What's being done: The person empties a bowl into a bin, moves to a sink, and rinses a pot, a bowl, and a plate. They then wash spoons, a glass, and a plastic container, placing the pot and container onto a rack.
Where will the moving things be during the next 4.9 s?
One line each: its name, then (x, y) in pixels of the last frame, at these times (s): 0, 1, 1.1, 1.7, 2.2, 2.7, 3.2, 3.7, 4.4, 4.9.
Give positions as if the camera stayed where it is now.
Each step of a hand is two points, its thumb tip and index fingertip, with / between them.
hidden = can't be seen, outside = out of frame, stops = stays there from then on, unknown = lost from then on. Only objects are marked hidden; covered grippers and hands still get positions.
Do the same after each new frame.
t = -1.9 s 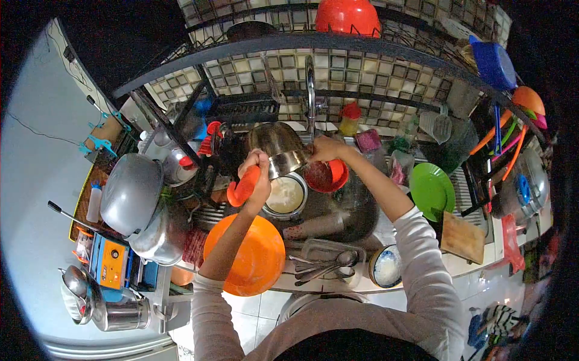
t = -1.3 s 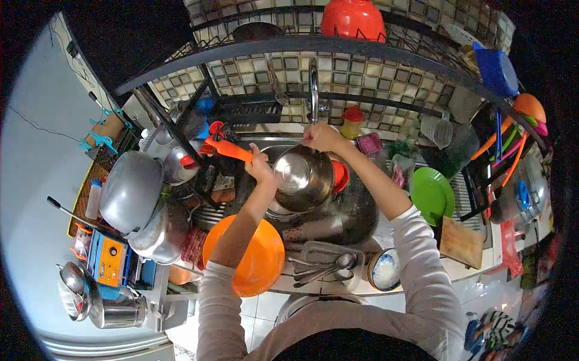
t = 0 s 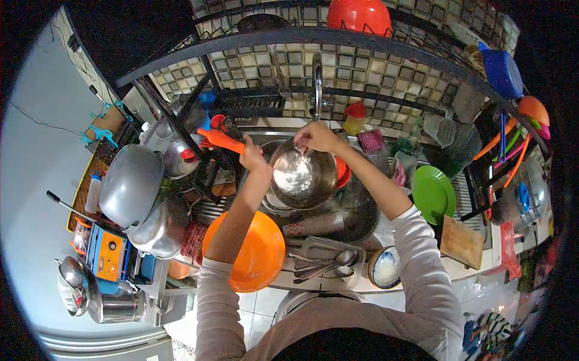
steel saucepan with orange handle: (301, 176) (362, 178) (364, 179) (354, 178) (324, 175) (325, 165) (328, 171) (289, 171) (274, 153) (295, 174)
left hand: (246, 135)/(251, 145) (315, 134)/(320, 135) (317, 133)/(322, 133) (309, 127)/(313, 127) (275, 129)/(277, 135) (260, 134)/(268, 143) (259, 144)/(266, 150) (237, 142)/(241, 160) (278, 164)/(271, 171) (339, 215)/(340, 208)
right hand: (300, 142)/(301, 140) (314, 126)/(320, 137) (313, 127)/(322, 141) (299, 123)/(304, 132) (315, 127)/(318, 133) (328, 113)/(332, 113) (338, 140)/(340, 133) (332, 143)/(328, 137) (330, 107)/(328, 102) (351, 214)/(344, 228)

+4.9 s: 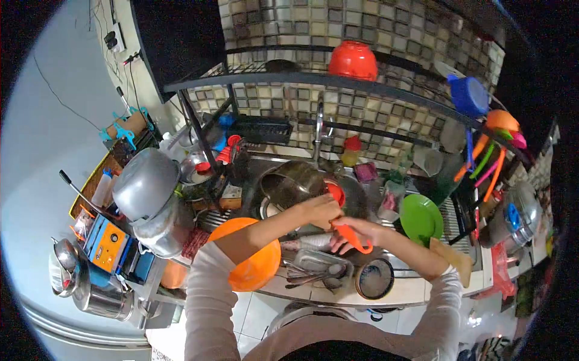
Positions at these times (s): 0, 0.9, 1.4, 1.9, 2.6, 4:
steel saucepan with orange handle: (295, 187) (289, 191) (193, 109) (179, 23) (198, 32) (183, 57)
left hand: (330, 226)/(331, 220) (206, 314)/(199, 304) (230, 359)/(233, 358) (230, 347)/(231, 347) (223, 348)/(228, 347) (227, 345)/(228, 345)
right hand: (339, 220)/(333, 234) (343, 260)/(343, 243) (308, 254)/(303, 230) (227, 112)/(232, 108) (191, 67)/(214, 63) (135, 108)/(161, 93)

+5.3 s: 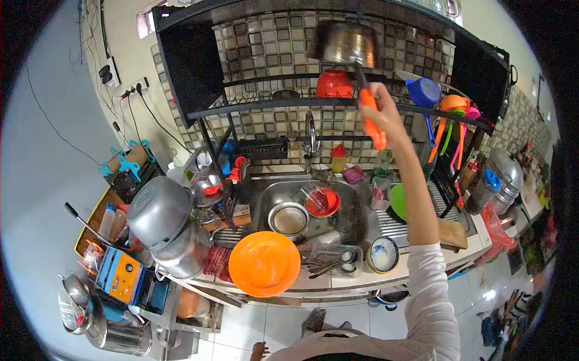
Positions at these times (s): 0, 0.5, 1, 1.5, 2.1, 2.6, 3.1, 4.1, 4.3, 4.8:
steel saucepan with orange handle: (346, 45) (377, 65) (381, 67) (384, 72) (385, 72) (380, 68) (379, 63) (381, 58) stops
left hand: (261, 337)/(263, 337) (271, 332)/(271, 331) (271, 334)/(272, 334) (270, 331)/(268, 331) (273, 332)/(272, 332) (276, 334)/(275, 334) (277, 333)/(276, 332) (286, 334)/(285, 335) (294, 334)/(292, 335) (302, 335)/(300, 337)
right hand: (360, 110)/(369, 95) (398, 120)/(403, 109) (412, 104)/(406, 98) (412, 118)/(407, 110) (414, 108)/(408, 104) (401, 95)/(398, 94) (380, 89)/(384, 80) (435, 73)/(428, 66) (441, 75)/(432, 67) (442, 82)/(438, 75)

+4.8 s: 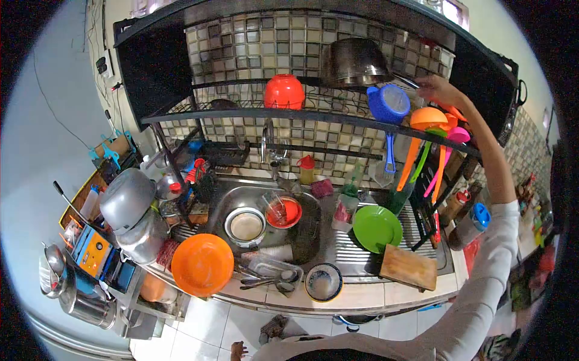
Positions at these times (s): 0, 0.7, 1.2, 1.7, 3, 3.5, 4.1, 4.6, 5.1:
steel saucepan with orange handle: (358, 63) (365, 69) (361, 76) stops
bunch of metal spoons: (272, 278) (272, 278) (272, 278) (272, 278) (272, 278) (279, 276) (286, 276) (289, 273) (276, 262)
left hand: (242, 340)/(241, 341) (237, 338)/(236, 339) (238, 324)/(236, 325) (244, 211)/(241, 207) (268, 330)/(280, 320) (272, 289)/(276, 275) (281, 281)/(282, 278) (273, 283)/(275, 282) (275, 264)/(268, 273)
right hand: (422, 92)/(420, 84) (424, 100)/(421, 93) (437, 103)/(444, 97) (206, 278)/(192, 260) (272, 279)/(270, 266) (287, 266)/(282, 252) (285, 231)/(278, 222) (294, 236)/(290, 229) (291, 227)/(286, 222)

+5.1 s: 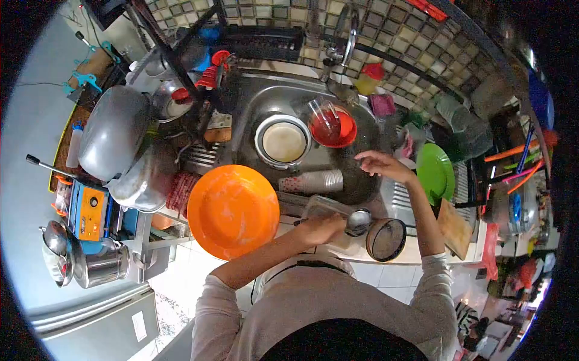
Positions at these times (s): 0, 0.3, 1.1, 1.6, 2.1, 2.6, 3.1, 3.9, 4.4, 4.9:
bunch of metal spoons: (348, 222) (341, 229) (337, 226) (342, 225) (344, 219) (326, 155) (305, 109) (326, 102) (326, 110) (321, 112)
left hand: (348, 226)/(334, 234) (338, 235)/(335, 235) (336, 224)/(331, 222) (345, 226)/(344, 224) (340, 215)/(337, 214) (320, 159)/(313, 156) (311, 107)/(312, 107) (331, 101)/(336, 103) (325, 108)/(333, 117) (330, 116)/(333, 122)
right hand: (369, 170)/(359, 159) (371, 181)/(362, 169) (369, 184)/(360, 173) (368, 183)/(359, 172) (366, 178)/(355, 168) (350, 62)/(349, 57) (338, 59)/(346, 49) (340, 65)/(350, 60) (321, 97)/(321, 99) (326, 95)/(324, 94)

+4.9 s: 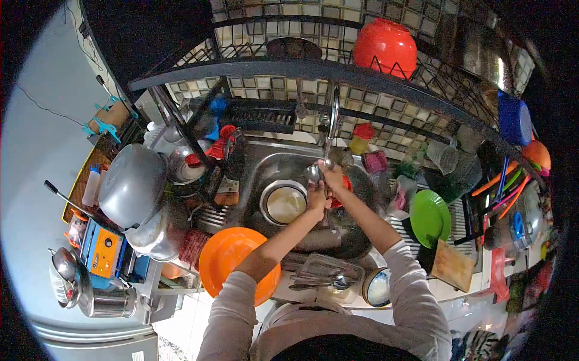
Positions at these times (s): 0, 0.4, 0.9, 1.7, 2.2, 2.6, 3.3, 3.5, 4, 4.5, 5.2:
bunch of metal spoons: (318, 177) (317, 175) (319, 176) (316, 179) (305, 182) (312, 181) (326, 176) (324, 176) (323, 179) (330, 175) (337, 181)
left hand: (324, 182)/(326, 186) (319, 180)/(322, 184) (319, 181)/(324, 188) (320, 182)/(323, 188) (314, 185)/(310, 189) (318, 185)/(316, 190) (321, 177)/(331, 189) (320, 180)/(327, 189) (317, 182)/(322, 187) (312, 170)/(317, 173) (319, 155)/(334, 169)
right hand: (319, 163)/(318, 161) (317, 168)/(321, 169) (316, 171)/(323, 173) (319, 168)/(321, 157) (313, 167)/(319, 174) (316, 175)/(317, 166) (323, 172)/(323, 171) (321, 177)/(317, 163) (325, 167)/(322, 165) (332, 162)/(331, 167) (339, 160)/(338, 168)

